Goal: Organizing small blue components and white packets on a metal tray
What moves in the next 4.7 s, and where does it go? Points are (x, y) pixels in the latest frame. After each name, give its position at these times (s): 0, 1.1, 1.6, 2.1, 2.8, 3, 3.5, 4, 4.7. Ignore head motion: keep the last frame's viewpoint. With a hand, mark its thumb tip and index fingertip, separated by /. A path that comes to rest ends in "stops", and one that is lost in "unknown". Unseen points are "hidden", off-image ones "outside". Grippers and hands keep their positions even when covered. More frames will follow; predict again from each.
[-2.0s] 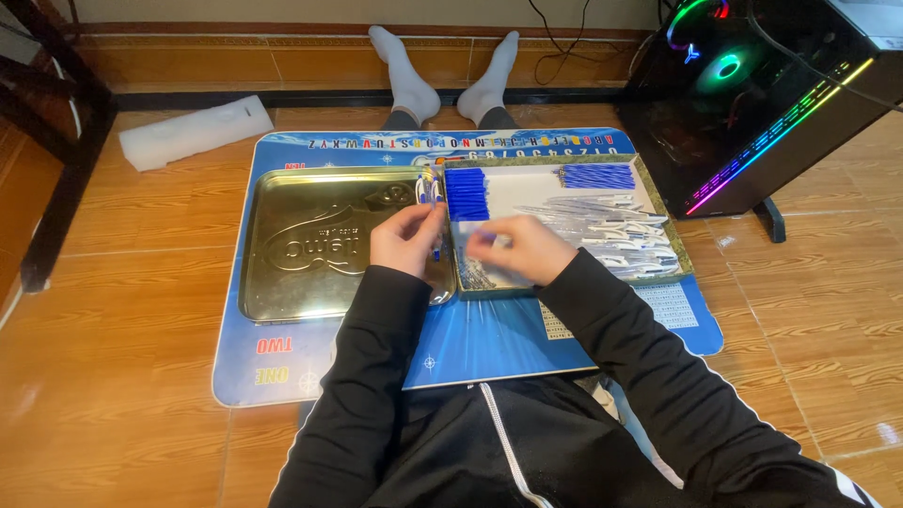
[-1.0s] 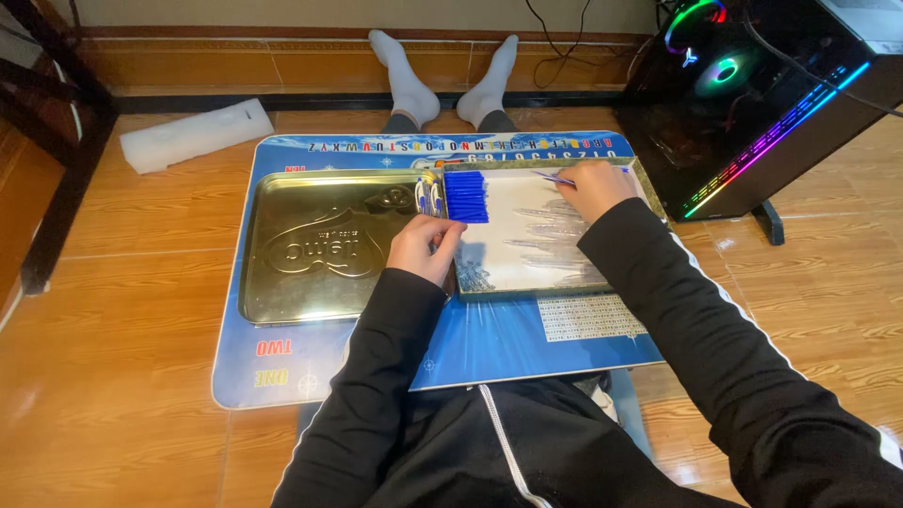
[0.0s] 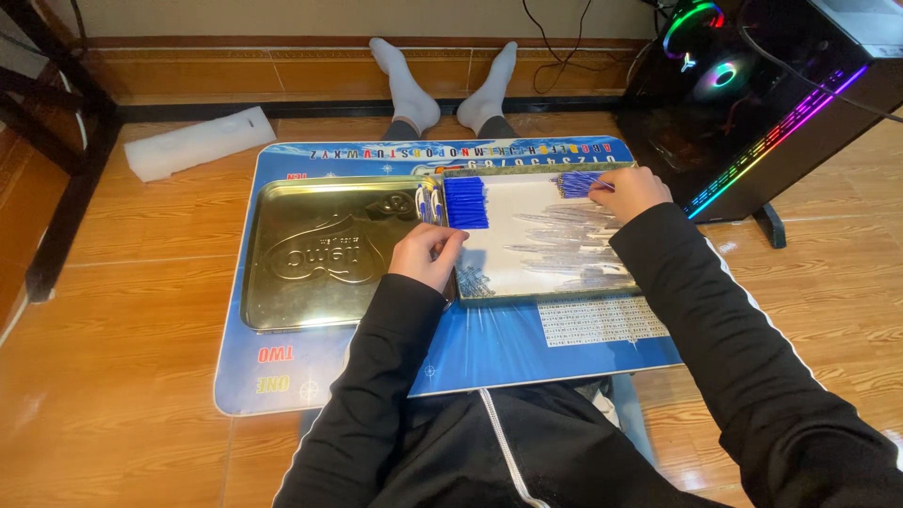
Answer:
thin blue ink refill: (598, 186) (606, 194) (611, 184) (612, 180) (600, 172) (591, 175) (573, 178) (542, 156) (544, 183)
clear pen barrel with white clip: (420, 203) (420, 203) (420, 203) (420, 203) (420, 203) (427, 210) (425, 196) (502, 189) (461, 211)
blue pen plunger: hidden hidden hidden hidden hidden hidden hidden (531, 153) (420, 169)
left hand: (463, 236)/(462, 235) (459, 238)/(461, 235) (369, 220)/(350, 206) (404, 232)/(387, 215) (419, 237)/(415, 220) (422, 237)/(421, 230) (412, 224)/(410, 197) (486, 231)/(491, 196) (450, 196)/(449, 193)
right hand: (594, 194)/(595, 189) (595, 202)/(601, 200) (605, 189)/(607, 190) (597, 178)/(598, 186) (578, 169)/(581, 196) (572, 172)/(569, 189) (551, 178)/(545, 188) (514, 172)/(517, 169) (504, 173)/(495, 188)

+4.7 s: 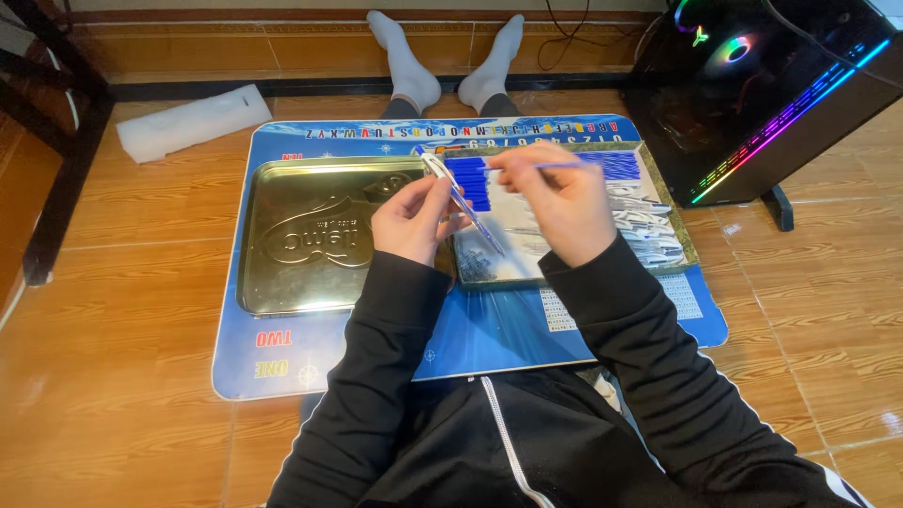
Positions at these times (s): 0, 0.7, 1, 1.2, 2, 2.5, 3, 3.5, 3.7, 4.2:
thin blue ink refill: (550, 165) (520, 197) (517, 196) (530, 184) (545, 153) (533, 163) (573, 114) (499, 153) stops
clear pen barrel with white clip: (460, 199) (460, 198) (460, 197) (467, 200) (467, 187) (476, 200) (480, 204) (478, 198) (477, 198) (464, 188)
blue pen plunger: (419, 151) (418, 152) (418, 150) (440, 153) (486, 158) (497, 183) (515, 155) (471, 171) (467, 171) hidden
left hand: (450, 179)/(450, 176) (452, 182)/(446, 176) (455, 181)/(447, 173) (465, 186)/(454, 175) (483, 195)/(470, 180) (485, 210)/(474, 192) (482, 213)/(480, 210) (474, 210)/(471, 206) (473, 210)/(471, 206) (465, 200)/(461, 194)
right hand: (507, 154)/(498, 171) (478, 182)/(463, 182) (475, 181)/(458, 183) (487, 175)/(468, 179) (527, 156)/(502, 140) (498, 181)/(495, 175) (536, 128)/(526, 130) (479, 168)/(478, 161) (475, 175)/(474, 168) (470, 168)/(473, 164)

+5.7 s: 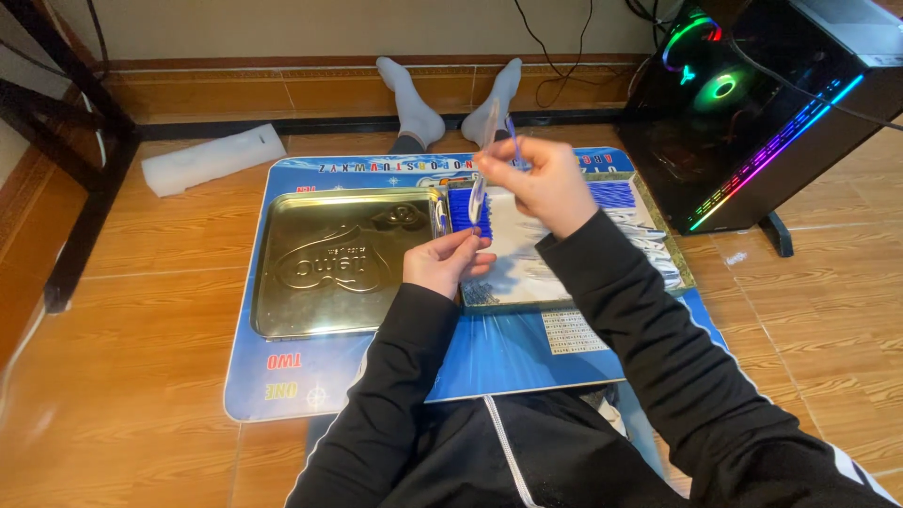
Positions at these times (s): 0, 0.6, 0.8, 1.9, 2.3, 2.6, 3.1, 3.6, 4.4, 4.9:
thin blue ink refill: (514, 141) (587, 173) (591, 214) (537, 160) (497, 231) (477, 267) (478, 275) (521, 232) (582, 171) (598, 182)
clear pen barrel with white clip: (484, 162) (577, 169) (584, 217) hidden hidden hidden hidden hidden hidden hidden
thin blue ink refill: (474, 226) (471, 208) (470, 206) (485, 213) (444, 189) (443, 188) (444, 188) (462, 212) (577, 178) (590, 193)
left hand: (477, 239)/(477, 231) (469, 237)/(470, 229) (467, 237)/(467, 228) (474, 245)/(474, 237) (448, 232)/(446, 227) (446, 232)/(443, 227) (447, 231)/(443, 225) (462, 236)/(461, 234) (450, 258)/(458, 247) (450, 257)/(458, 248)
right hand: (480, 167)/(482, 159) (570, 182)/(570, 169) (584, 226)/(587, 218) (508, 177)/(502, 162) (478, 233)/(477, 227) (472, 291)/(472, 280) (471, 303)/(469, 291) (484, 243)/(478, 237) (585, 179)/(582, 170) (601, 188)/(599, 182)

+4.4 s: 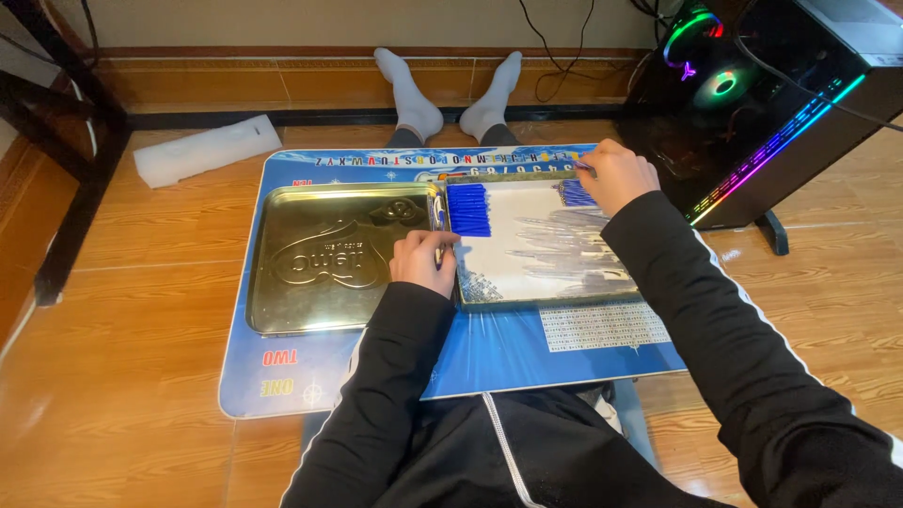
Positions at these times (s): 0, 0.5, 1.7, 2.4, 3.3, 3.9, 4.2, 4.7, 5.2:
thin blue ink refill: (581, 167) (597, 178) (602, 197) (599, 167) (523, 216) (527, 217) (528, 225) (535, 214) (561, 188)
thin blue ink refill: (576, 174) (589, 189) hidden hidden hidden hidden hidden hidden hidden
clear pen barrel with white clip: hidden hidden (432, 222) (432, 200) (463, 206) (458, 216) (466, 237) (482, 238) (491, 239)
blue pen plunger: hidden hidden hidden hidden (426, 189) (430, 198) (455, 204) (484, 212) (511, 219)
left hand: (447, 253)/(455, 242) (447, 252)/(455, 243) (439, 259)/(436, 247) (418, 227)/(416, 208) (457, 200)/(449, 184) (473, 220)/(462, 201) (479, 232)/(471, 218) (494, 250)/(486, 230) (491, 244)/(492, 241)
right hand: (584, 175)/(581, 165) (600, 184)/(597, 178) (596, 203)/(604, 207) (580, 174)/(579, 176) (500, 206)/(478, 203) (511, 203)/(481, 206) (509, 214)/(481, 220) (507, 227)/(490, 220) (528, 202)/(514, 201)

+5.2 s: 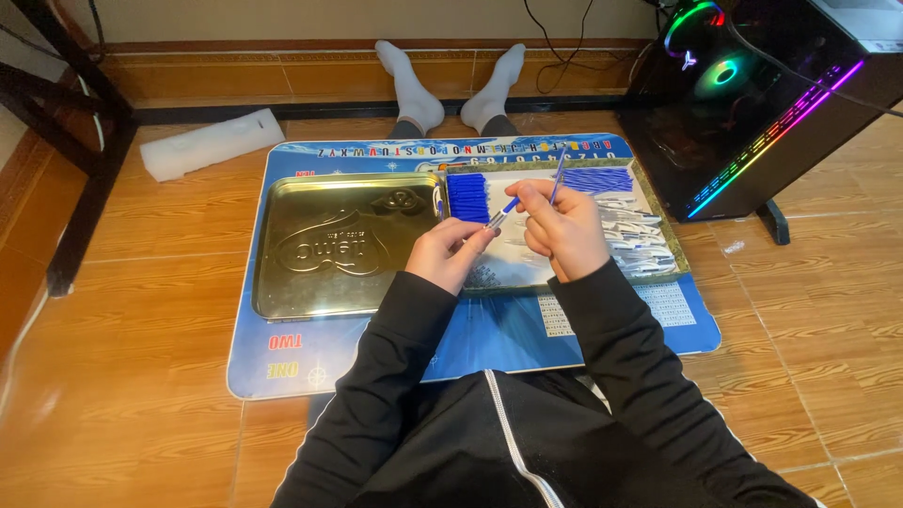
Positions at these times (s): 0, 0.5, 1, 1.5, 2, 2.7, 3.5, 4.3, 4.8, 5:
thin blue ink refill: (559, 175) (509, 168) (482, 174) (494, 184) (550, 190) (630, 77) (607, 216) (549, 186) hidden hidden
clear pen barrel with white clip: (491, 226) (474, 221) (473, 221) (453, 216) (484, 201) (573, 92) (592, 233) hidden hidden hidden
blue pen plunger: (511, 206) (473, 181) (466, 185) hidden hidden hidden hidden hidden hidden hidden
thin blue ink refill: hidden hidden hidden hidden hidden (495, 216) (479, 206) (496, 214) (456, 204) (448, 199)
left hand: (491, 231)/(492, 228) (475, 228)/(477, 229) (473, 226)/(475, 228) (457, 216)/(460, 204) (425, 209)/(426, 205) (484, 255)/(488, 254) (477, 248)/(480, 245) (484, 253)/(482, 251) (461, 236)/(462, 234) (452, 231)/(452, 230)
right hand: (527, 189)/(514, 189) (491, 182)/(493, 174) (474, 188)/(473, 183) (471, 192)/(473, 188) (508, 204)/(501, 186) (560, 99)/(561, 97) (604, 233)/(604, 222) (525, 203)/(512, 190) (496, 216)/(495, 213) (478, 280)/(481, 270)

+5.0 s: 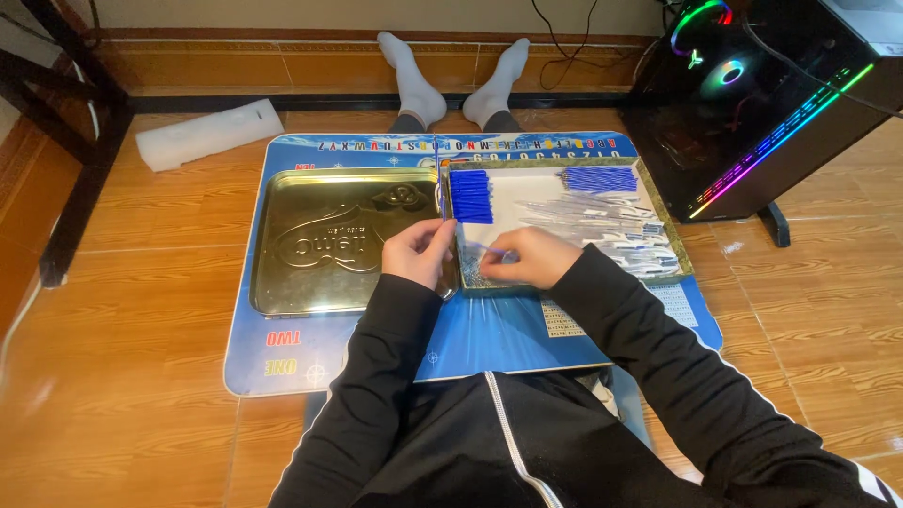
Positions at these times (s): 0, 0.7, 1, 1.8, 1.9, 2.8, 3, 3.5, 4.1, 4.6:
thin blue ink refill: hidden hidden (521, 189) (601, 161) (603, 164) (608, 166) (611, 162) (598, 139) (526, 160) (543, 158)
thin blue ink refill: (450, 193) (451, 193) (484, 214) (588, 176) (588, 177) hidden hidden hidden hidden hidden
clear pen with blue plunger and white clip: (440, 198) (440, 198) (440, 198) (440, 198) (440, 198) (440, 198) (435, 201) (442, 182) (490, 230) (464, 199)
left hand: (454, 226)/(453, 226) (457, 229)/(458, 228) (480, 241)/(478, 233) (452, 244)/(456, 235) (453, 245)/(456, 236) (447, 238)/(444, 219) (442, 235)/(430, 220) (426, 212)/(424, 186) (487, 205)/(505, 207) (469, 194)/(459, 190)
right hand: (479, 277)/(482, 267) (482, 262)/(480, 255) (487, 210)/(481, 202) (605, 172)/(602, 167) (606, 173)/(601, 169) (602, 174)/(608, 185) (600, 169)/(607, 182) (577, 150)/(576, 165) (504, 179)/(487, 180) (513, 163)/(511, 199)

